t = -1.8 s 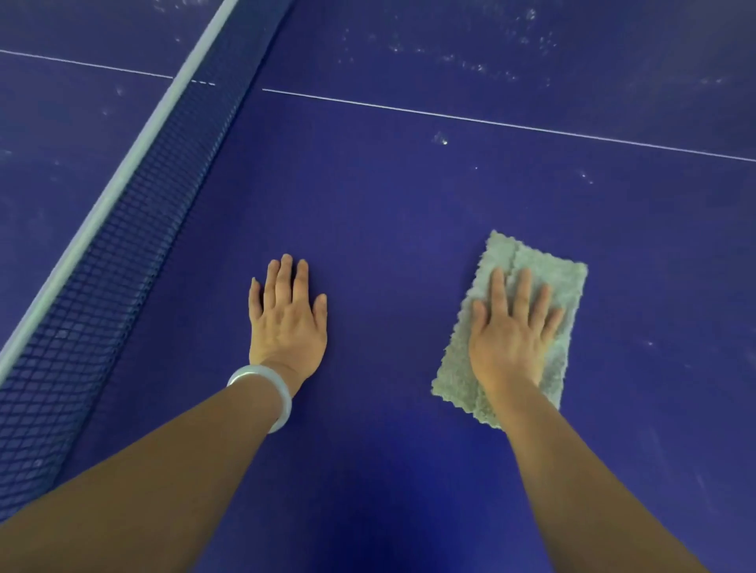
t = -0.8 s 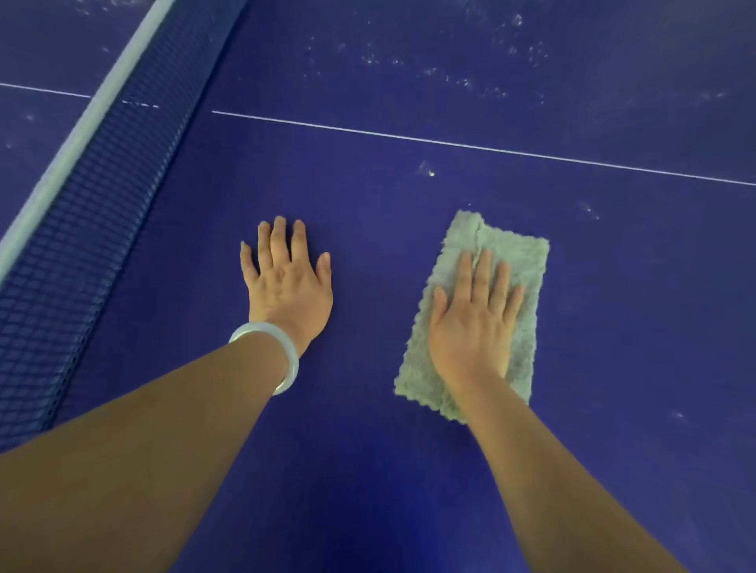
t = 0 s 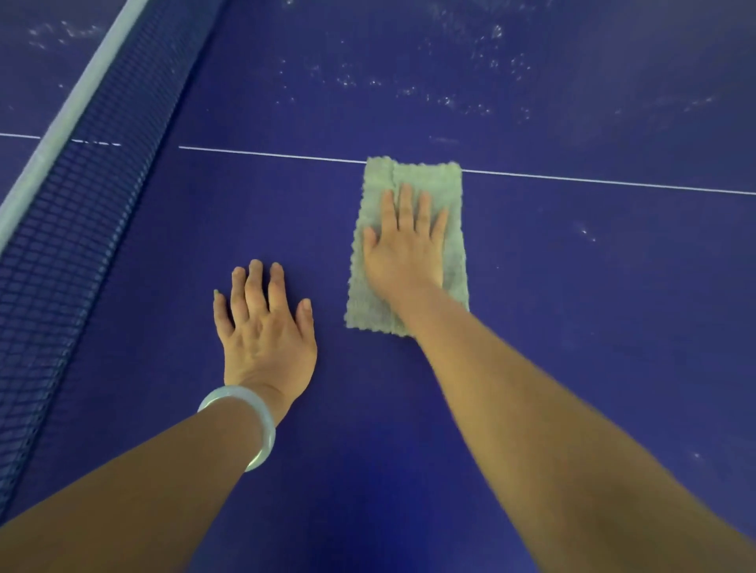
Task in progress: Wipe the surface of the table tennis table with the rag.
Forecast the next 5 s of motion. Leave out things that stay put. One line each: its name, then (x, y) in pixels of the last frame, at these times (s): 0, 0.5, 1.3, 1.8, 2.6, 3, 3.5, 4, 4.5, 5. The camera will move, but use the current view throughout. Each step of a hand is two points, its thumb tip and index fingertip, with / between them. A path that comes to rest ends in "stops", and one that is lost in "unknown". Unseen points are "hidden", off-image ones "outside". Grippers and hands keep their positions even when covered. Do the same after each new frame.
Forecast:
pale green rag with scalloped edges: (410, 247) (428, 277) (562, 289) (505, 382) (479, 411) (540, 395) (536, 515) (505, 516) outside outside
left hand: (299, 301)/(267, 266) (300, 302)/(269, 267) (301, 301)/(269, 266) (314, 357)/(289, 317) (340, 475)/(318, 414) (340, 475)/(317, 414) (340, 478)/(317, 414) outside/(273, 551) outside/(269, 561) outside/(269, 563)
right hand: (373, 227)/(395, 192) (393, 252)/(417, 214) (529, 262)/(560, 237) (465, 358)/(484, 310) (440, 389)/(458, 337) (502, 372)/(528, 330) (496, 480)/(528, 425) (466, 490)/(494, 432) outside/(565, 545) outside

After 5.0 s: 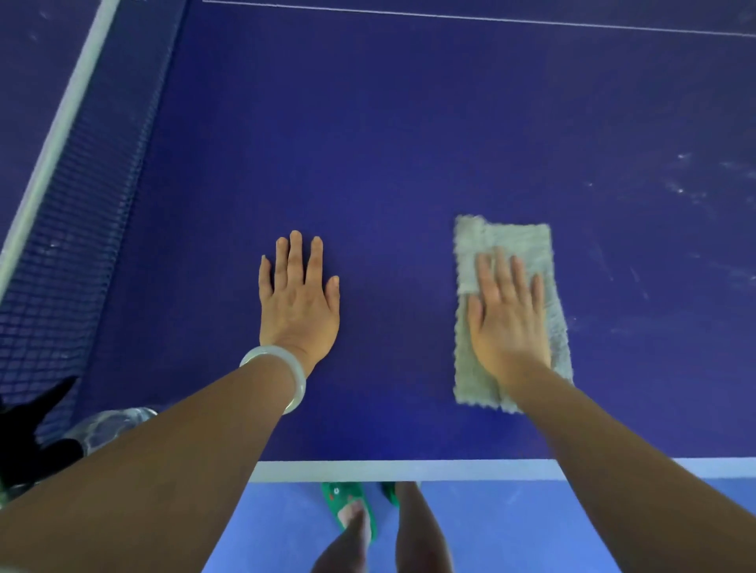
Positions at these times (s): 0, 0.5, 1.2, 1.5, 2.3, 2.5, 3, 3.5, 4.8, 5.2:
pale green rag with scalloped edges: (509, 314) (503, 359) (527, 385) (604, 394) (604, 325) (611, 364) (597, 359) (615, 317) (686, 321) (755, 331)
left hand: (330, 277)/(309, 239) (329, 278)/(309, 240) (428, 285)/(410, 244) (458, 284)/(429, 249) (456, 284)/(426, 249) (455, 285)/(425, 249) (456, 285)/(426, 250) (455, 285)/(426, 250) (559, 304)/(526, 270) (567, 306)/(528, 269)
right hand: (477, 295)/(488, 257) (468, 346)/(475, 303) (487, 380)/(482, 333) (570, 401)/(557, 353) (570, 307)/(571, 267) (576, 342)/(590, 308) (568, 348)/(572, 306) (595, 302)/(608, 266) (667, 298)/(691, 270) (738, 308)/(755, 284)

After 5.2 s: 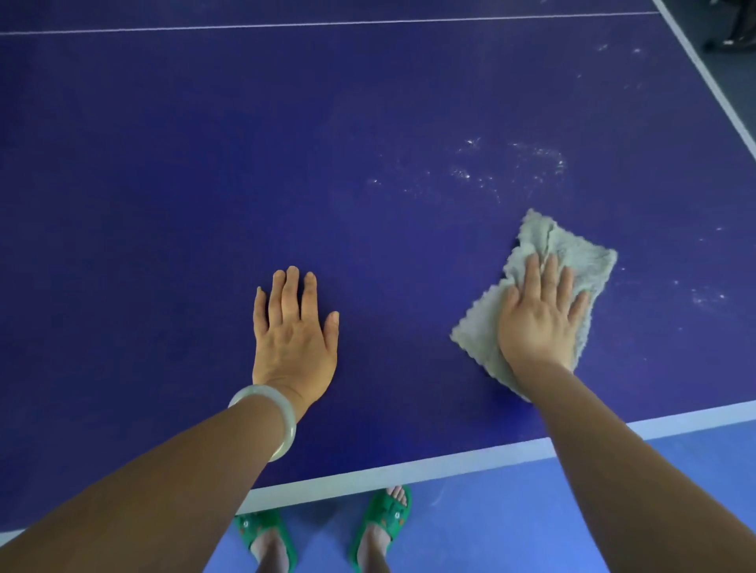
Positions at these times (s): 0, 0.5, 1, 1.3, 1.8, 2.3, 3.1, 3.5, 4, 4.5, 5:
pale green rag with scalloped edges: (539, 307) (544, 315) (555, 331) (446, 383) (534, 374) (573, 383) (668, 340) (713, 324) (622, 349) (650, 355) (715, 339)
left hand: (330, 311)/(303, 276) (329, 312)/(302, 277) (327, 311)/(301, 277) (327, 313)/(301, 279) (343, 317)/(318, 280) (482, 323)/(445, 285) (487, 321)/(444, 286) (489, 320)/(445, 285) (487, 320)/(445, 286) (599, 305)/(576, 274) (605, 311)/(571, 276)
right hand: (517, 287)/(538, 260) (524, 299)/(537, 269) (535, 315)/(550, 283) (421, 375)/(428, 329) (510, 362)/(521, 320) (546, 394)/(538, 346) (644, 327)/(659, 294) (690, 312)/(692, 277) (599, 341)/(597, 300) (626, 348)/(625, 306) (687, 340)/(677, 297)

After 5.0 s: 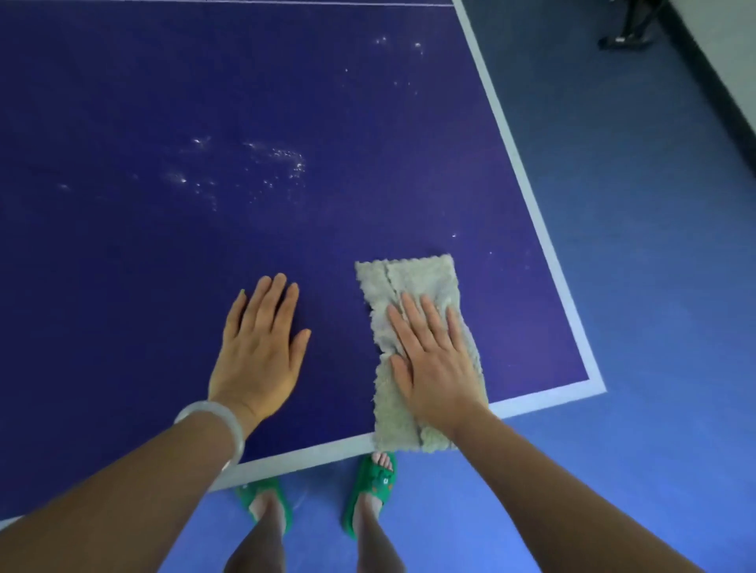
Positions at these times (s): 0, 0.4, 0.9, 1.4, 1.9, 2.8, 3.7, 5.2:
pale green rag with scalloped edges: (423, 352) (444, 341) (503, 335) (532, 277) (538, 277) (455, 250) (518, 229) (421, 244)
left hand: (301, 329)/(286, 289) (303, 329)/(286, 289) (378, 314)/(357, 278) (384, 319)/(356, 283) (383, 318)/(356, 283) (380, 318)/(356, 282) (382, 318)/(356, 282) (237, 296)/(211, 270)
right hand: (397, 354)/(395, 309) (417, 335)/(431, 293) (478, 325)/(492, 287) (512, 267)/(516, 233) (517, 265)/(527, 230) (428, 244)/(434, 205) (495, 216)/(502, 186) (387, 230)/(407, 193)

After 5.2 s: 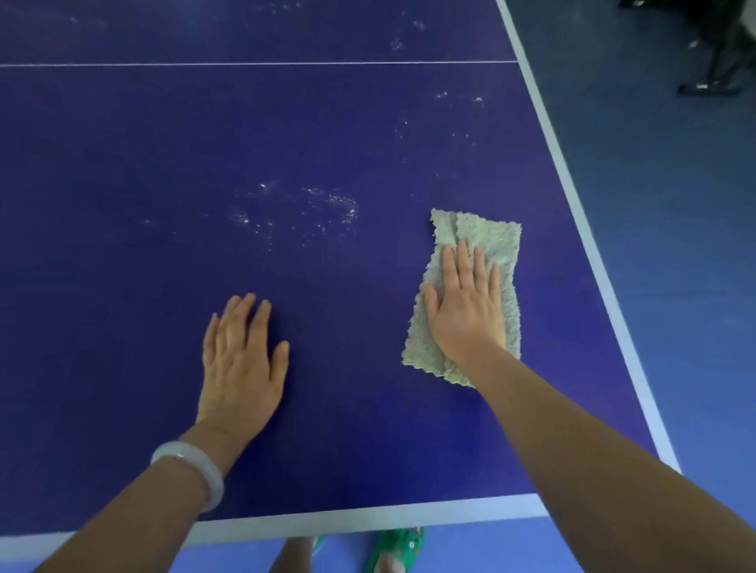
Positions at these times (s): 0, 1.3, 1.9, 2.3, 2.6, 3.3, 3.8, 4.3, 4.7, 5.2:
pale green rag with scalloped edges: (468, 299) (335, 338) (229, 305) (208, 302) (214, 231) (96, 270) (124, 233) (155, 211) (194, 132) (83, 104)
left hand: (278, 337)/(258, 308) (107, 283)/(76, 263) (84, 279)/(72, 259) (84, 281)/(76, 261) (79, 280)/(74, 259) outside outside (8, 187)/(10, 170) (66, 167)/(44, 150) (71, 172)/(54, 161)
right hand: (433, 282)/(457, 245) (301, 320)/(345, 289) (190, 307)/(200, 266) (174, 303)/(188, 261) (177, 227)/(193, 192) (48, 280)/(48, 238) (78, 235)/(102, 200) (120, 203)/(150, 174) (161, 124)/(178, 99) (45, 105)/(41, 83)

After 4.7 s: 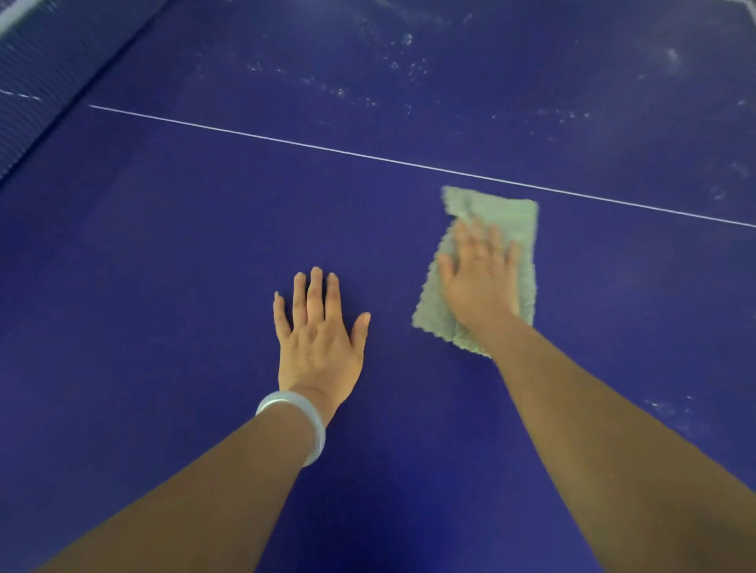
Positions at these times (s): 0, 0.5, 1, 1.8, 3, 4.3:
pale green rag with scalloped edges: (482, 271) (355, 207) (441, 228) (401, 247) (576, 455) outside
left hand: (361, 311)/(326, 273) (358, 312)/(326, 281) (357, 314)/(326, 284) (359, 312)/(325, 277) (352, 314)/(325, 278) (510, 534)/(462, 461)
right hand: (449, 256)/(466, 224) (322, 207)/(317, 176) (411, 209)/(438, 187) (364, 233)/(379, 201) (539, 424)/(568, 384) outside

